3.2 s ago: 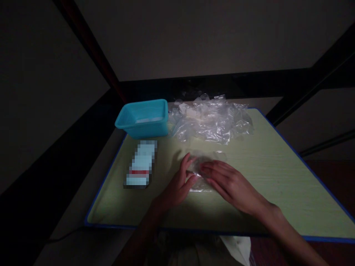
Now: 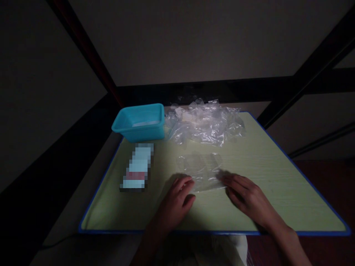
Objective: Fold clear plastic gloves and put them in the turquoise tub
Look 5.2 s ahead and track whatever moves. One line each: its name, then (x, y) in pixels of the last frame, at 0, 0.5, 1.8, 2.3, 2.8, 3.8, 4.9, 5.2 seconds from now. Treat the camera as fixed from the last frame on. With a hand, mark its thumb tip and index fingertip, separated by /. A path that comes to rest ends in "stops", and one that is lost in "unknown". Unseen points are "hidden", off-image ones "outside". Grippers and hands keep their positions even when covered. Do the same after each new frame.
clear plastic glove: (202, 172) (202, 172) (201, 196) (200, 194) (200, 194) (212, 177) (202, 186) (202, 186)
left hand: (191, 196)/(198, 184) (190, 195)/(198, 185) (183, 171)/(178, 176) (184, 172)/(179, 176) (182, 170)/(176, 172) (178, 165)/(169, 169) (172, 168)/(168, 169) (175, 170)/(172, 171)
right hand: (229, 188)/(220, 184) (228, 187)/(221, 186) (222, 173)/(222, 179) (217, 176)/(215, 168) (216, 177)/(213, 178) (232, 169)/(229, 171) (232, 192)/(223, 182) (208, 199)/(207, 173)

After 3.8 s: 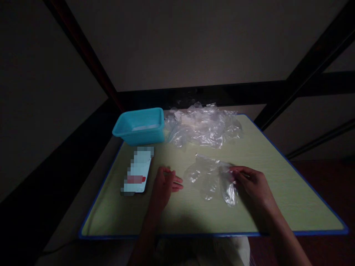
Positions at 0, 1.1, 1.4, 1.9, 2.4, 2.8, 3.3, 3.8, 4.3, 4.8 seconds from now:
clear plastic glove: (211, 179) (202, 188) (202, 188) (202, 188) (202, 188) (205, 182) (204, 182) stops
left hand: (178, 168)/(169, 173) (173, 171)/(168, 172) (175, 173)/(172, 174) (193, 187)/(199, 183) (211, 208)/(223, 209) (202, 206)/(221, 206) (203, 206)/(222, 205) (205, 205)/(221, 204) (206, 205)/(221, 204) (209, 218)/(211, 199)
right hand: (230, 171)/(228, 172) (232, 193)/(222, 184) (208, 202)/(207, 175) (215, 188)/(209, 168) (237, 189)/(234, 187) (237, 193)/(232, 187) (236, 192)/(229, 188) (227, 198)/(229, 189) (233, 203)/(224, 205) (230, 200)/(227, 202)

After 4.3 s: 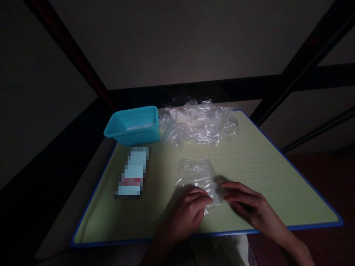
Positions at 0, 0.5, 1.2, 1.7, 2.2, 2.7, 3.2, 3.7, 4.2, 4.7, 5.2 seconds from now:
clear plastic glove: (199, 180) (199, 180) (198, 180) (198, 177) (199, 172) stops
left hand: (203, 204)/(219, 203) (207, 218)/(209, 198) (191, 197)/(197, 194) (190, 191)/(197, 196) (188, 174)/(189, 182) (178, 175)/(178, 169) (175, 183)/(175, 171) (175, 186)/(177, 173) (173, 187)/(174, 185) (175, 187)/(175, 187) (177, 186)/(176, 179)
right hand: (231, 201)/(222, 203) (228, 198)/(225, 201) (223, 199)/(211, 189) (219, 189)/(211, 189) (212, 172)/(215, 181) (212, 171)/(215, 179) (213, 171)/(215, 178) stops

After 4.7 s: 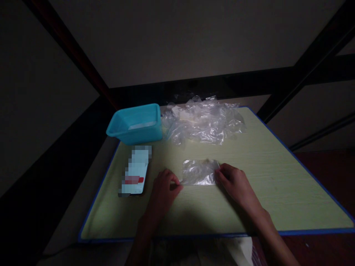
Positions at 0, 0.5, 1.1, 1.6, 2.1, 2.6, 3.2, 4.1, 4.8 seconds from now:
left hand: (178, 187)/(177, 187) (179, 186)/(178, 178) (178, 184)/(177, 170) (181, 185)/(179, 170) (181, 184)/(180, 170) (183, 180)/(184, 170) (226, 193)/(220, 165) (227, 194)/(220, 167) (226, 194)/(220, 167)
right hand: (217, 172)/(218, 178) (219, 172)/(218, 177) (219, 171)/(219, 176) (219, 170)/(218, 176) (219, 169)/(217, 170) (224, 168)/(222, 161) (225, 166)/(223, 162) (223, 171)/(223, 163) (230, 179)/(223, 168)

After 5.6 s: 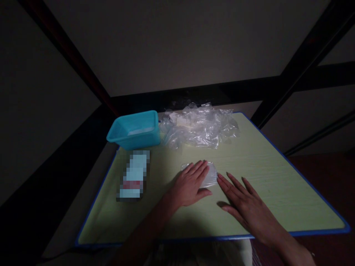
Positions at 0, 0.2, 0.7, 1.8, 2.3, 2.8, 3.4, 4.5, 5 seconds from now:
left hand: (213, 195)/(209, 168) (203, 190)/(201, 166) (211, 216)/(203, 180) (225, 186)/(206, 165) (216, 187)/(196, 165) (204, 183)/(187, 164) (201, 183)/(186, 164) (195, 181)/(183, 161) (189, 205)/(189, 185)
right hand: (220, 206)/(217, 180) (221, 207)/(218, 180) (211, 183)/(204, 164) (213, 184)/(205, 167) (210, 183)/(205, 166) (209, 182)/(205, 166) (209, 182)/(206, 163) (217, 178)/(211, 166) (215, 181)/(212, 168)

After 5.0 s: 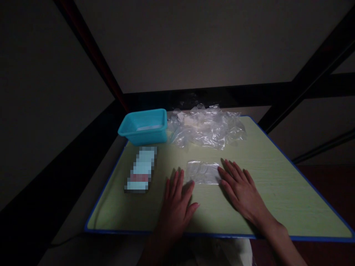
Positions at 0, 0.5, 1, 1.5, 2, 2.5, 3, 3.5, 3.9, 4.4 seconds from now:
clear plastic glove: (204, 173) (206, 179) (203, 179) (201, 176) (201, 175) (202, 175) (205, 179) (215, 180) (207, 170) (210, 162)
left hand: (193, 202)/(195, 183) (186, 192)/(187, 177) (190, 194)/(196, 184) (193, 196)/(200, 188) (194, 196)/(201, 189) (205, 196)/(207, 201) (207, 195)/(212, 198) (207, 173)/(208, 183) (199, 155)/(197, 158) (197, 159)/(195, 164)
right hand: (221, 181)/(218, 169) (222, 196)/(220, 184) (217, 201)/(213, 198) (206, 198)/(205, 205) (206, 198)/(205, 205) (208, 198)/(209, 207) (219, 190)/(204, 189) (226, 153)/(201, 172) (209, 165)/(202, 163) (209, 160)/(207, 159)

